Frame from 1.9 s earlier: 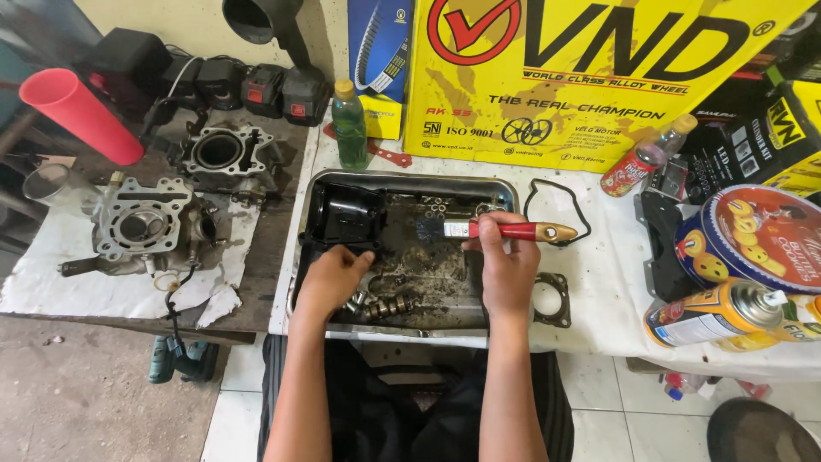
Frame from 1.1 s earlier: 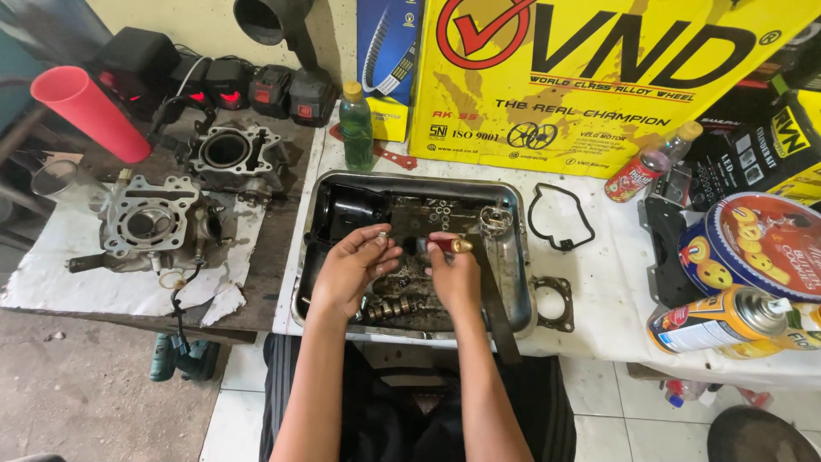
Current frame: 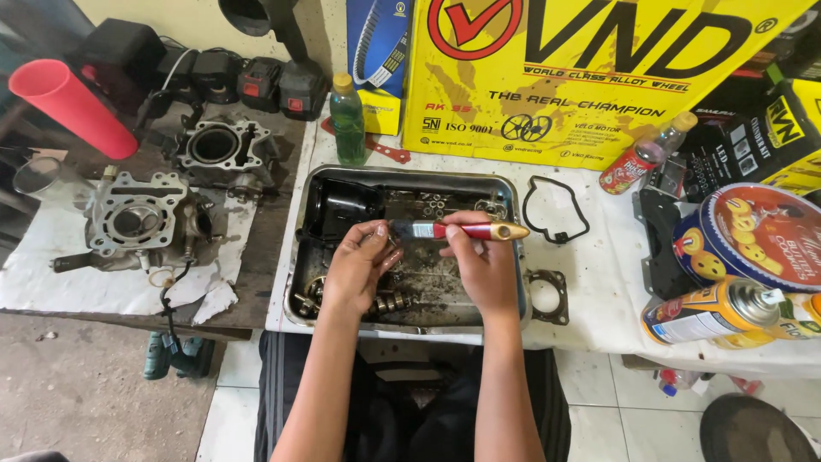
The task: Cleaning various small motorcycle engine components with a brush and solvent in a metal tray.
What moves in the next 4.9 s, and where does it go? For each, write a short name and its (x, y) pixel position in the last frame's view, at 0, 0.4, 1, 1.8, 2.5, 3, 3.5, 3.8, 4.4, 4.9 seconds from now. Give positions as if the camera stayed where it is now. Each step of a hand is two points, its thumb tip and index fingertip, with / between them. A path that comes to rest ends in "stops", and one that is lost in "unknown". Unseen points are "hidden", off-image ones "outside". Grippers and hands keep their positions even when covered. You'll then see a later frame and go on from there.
red-handled paintbrush: (459, 231) (470, 236) (471, 230) (480, 227) (481, 227) (483, 229) (513, 226) (517, 226) (560, 234) (560, 229)
left hand: (381, 229)/(381, 224) (379, 223)/(378, 234) (392, 231)/(394, 216) (393, 242)/(400, 226) (395, 244)/(400, 229) (388, 244)/(394, 228) (344, 300)/(349, 296) (348, 295)/(351, 296) (434, 250)/(431, 243) (433, 210)/(431, 202)
right hand: (447, 229)/(442, 218) (457, 233)/(452, 227) (459, 226)/(456, 220) (476, 221)/(468, 216) (480, 219)/(471, 217) (483, 221)/(475, 216) (509, 222)/(503, 216) (513, 222)/(509, 217) (558, 228)/(555, 220) (557, 223)/(553, 218)

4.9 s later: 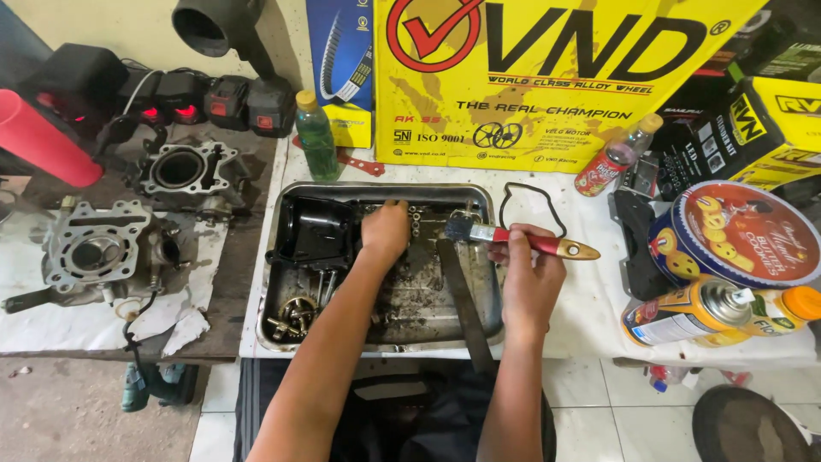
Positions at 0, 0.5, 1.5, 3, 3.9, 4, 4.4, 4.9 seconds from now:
red-handled paintbrush: (521, 239) (521, 238) (524, 238) (524, 241) (524, 240) (527, 241) (517, 238) (431, 256)
handful of small metal nuts: (416, 219) (417, 221) (417, 218) hidden hidden hidden hidden (363, 265)
left hand: (403, 222)/(401, 214) (410, 201)/(413, 209) (403, 218)/(406, 217) (415, 220)/(406, 219) (415, 233)/(412, 226) (416, 237)/(412, 226) (416, 213)/(406, 221) (352, 238)/(371, 233)
right hand: (517, 234)/(513, 229) (516, 231)/(513, 225) (520, 231)/(518, 226) (520, 235)/(516, 228) (521, 236)/(516, 230) (524, 235)/(520, 229) (510, 233)/(508, 226) (415, 257)/(415, 244)

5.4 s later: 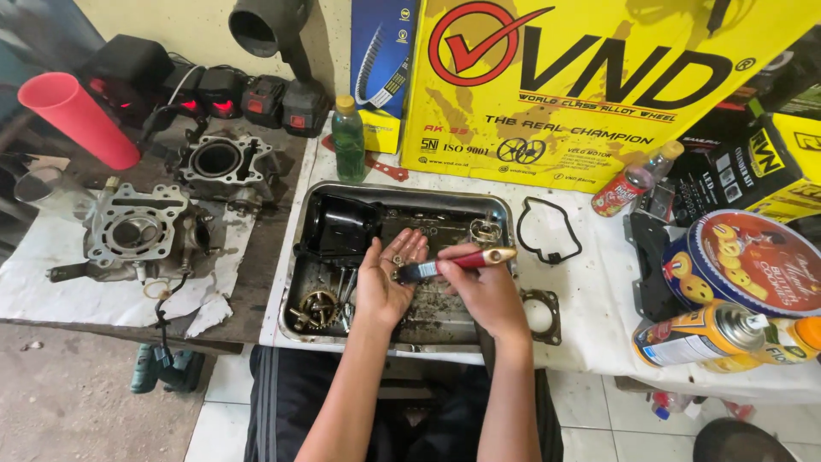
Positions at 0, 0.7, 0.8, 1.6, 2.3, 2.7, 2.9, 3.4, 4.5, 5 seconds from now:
left hand: (373, 236)/(407, 230) (386, 244)/(404, 234) (389, 245)/(406, 233) (382, 239)/(405, 231) (378, 240)/(403, 232) (377, 238)/(404, 233) (379, 238)/(407, 234) (375, 233)/(405, 227) (372, 241)/(394, 231) (388, 243)/(402, 233)
right hand: (440, 264)/(440, 252) (437, 251)/(436, 244) (432, 253)/(431, 246) (425, 259)/(424, 252) (434, 253)/(432, 247) (428, 265)/(427, 257) (437, 256)/(434, 249) stops

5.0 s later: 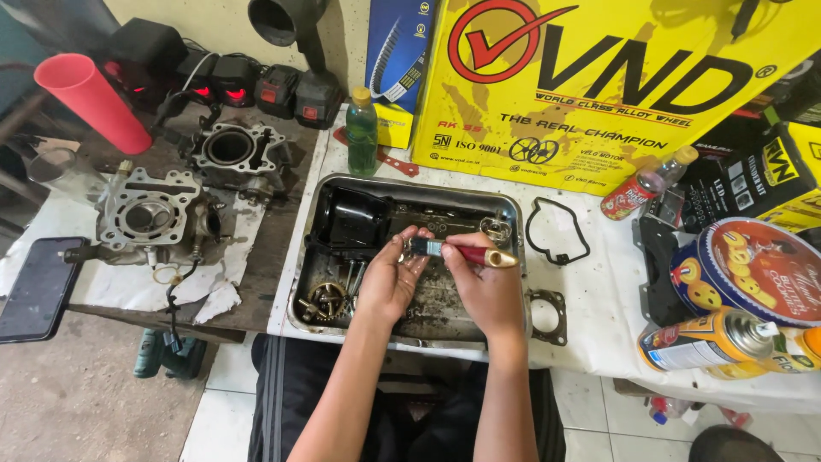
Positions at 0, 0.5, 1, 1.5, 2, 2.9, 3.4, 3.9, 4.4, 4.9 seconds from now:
red-handled paintbrush: (462, 253) (452, 255) (465, 252) (460, 255) (450, 264) (441, 269) (443, 268) (456, 258) (453, 258) (467, 253)
left hand: (398, 237)/(412, 227) (384, 229)/(415, 226) (381, 230)/(412, 227) (382, 231)/(406, 230) (386, 229)/(405, 226) (383, 234)/(404, 228) (379, 235)/(401, 232) (388, 237)/(408, 230) (390, 232)/(411, 225) (388, 230)/(416, 229)
right hand: (444, 250)/(444, 243) (433, 255)/(434, 249) (444, 247)/(446, 242) (446, 253)/(445, 249) (429, 264)/(426, 256) (421, 267)/(418, 264) (422, 272)/(422, 265) (438, 256)/(436, 252) (436, 257)/(436, 252) (448, 247)/(445, 243)

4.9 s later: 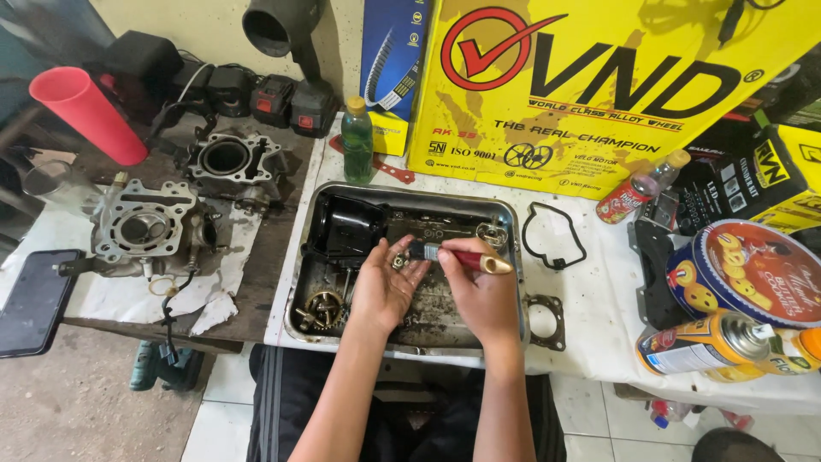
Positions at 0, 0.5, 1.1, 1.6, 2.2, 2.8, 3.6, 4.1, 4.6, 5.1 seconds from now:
red-handled paintbrush: (458, 258) (444, 265) (448, 260) (444, 268) (451, 260) (443, 264) (449, 261) (450, 262) (436, 270) (449, 270)
right hand: (439, 253)/(437, 249) (421, 265)/(422, 258) (427, 261)/(428, 256) (424, 271)/(423, 264) (431, 260)/(431, 254) (422, 267)/(420, 260) (432, 262)/(430, 256) (429, 262)/(427, 256) (414, 271)/(412, 266) (429, 272)/(427, 267)

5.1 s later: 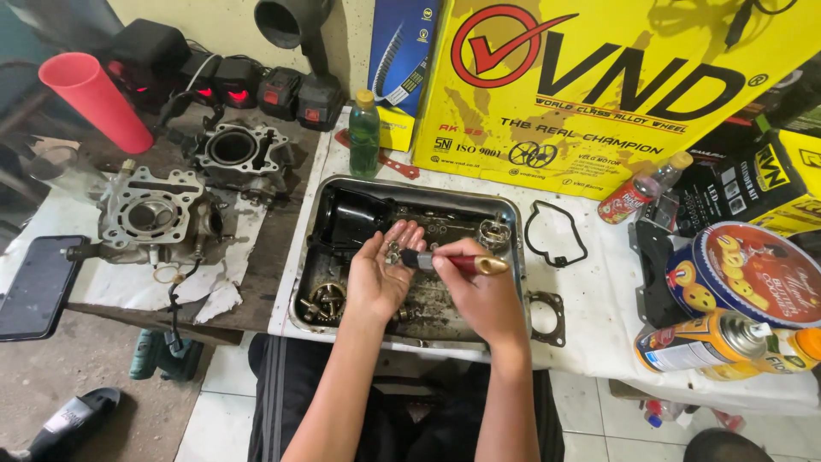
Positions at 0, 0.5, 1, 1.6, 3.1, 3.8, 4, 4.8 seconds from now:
red-handled paintbrush: (453, 262) (453, 259) (439, 263) (447, 255) (479, 261) (478, 265) (479, 269) (544, 258)
left hand: (376, 230)/(400, 221) (378, 229)/(405, 225) (376, 231)/(403, 228) (381, 232)/(405, 230) (344, 294)/(344, 289) (343, 302)/(349, 307) (342, 312)/(347, 311) (433, 215)/(435, 220)
right hand: (433, 263)/(431, 258) (433, 255)/(431, 250) (416, 260)/(414, 257) (431, 251)/(427, 248) (459, 261)/(457, 255) (460, 268)/(457, 259) (459, 271)/(458, 262) (527, 253)/(525, 246)

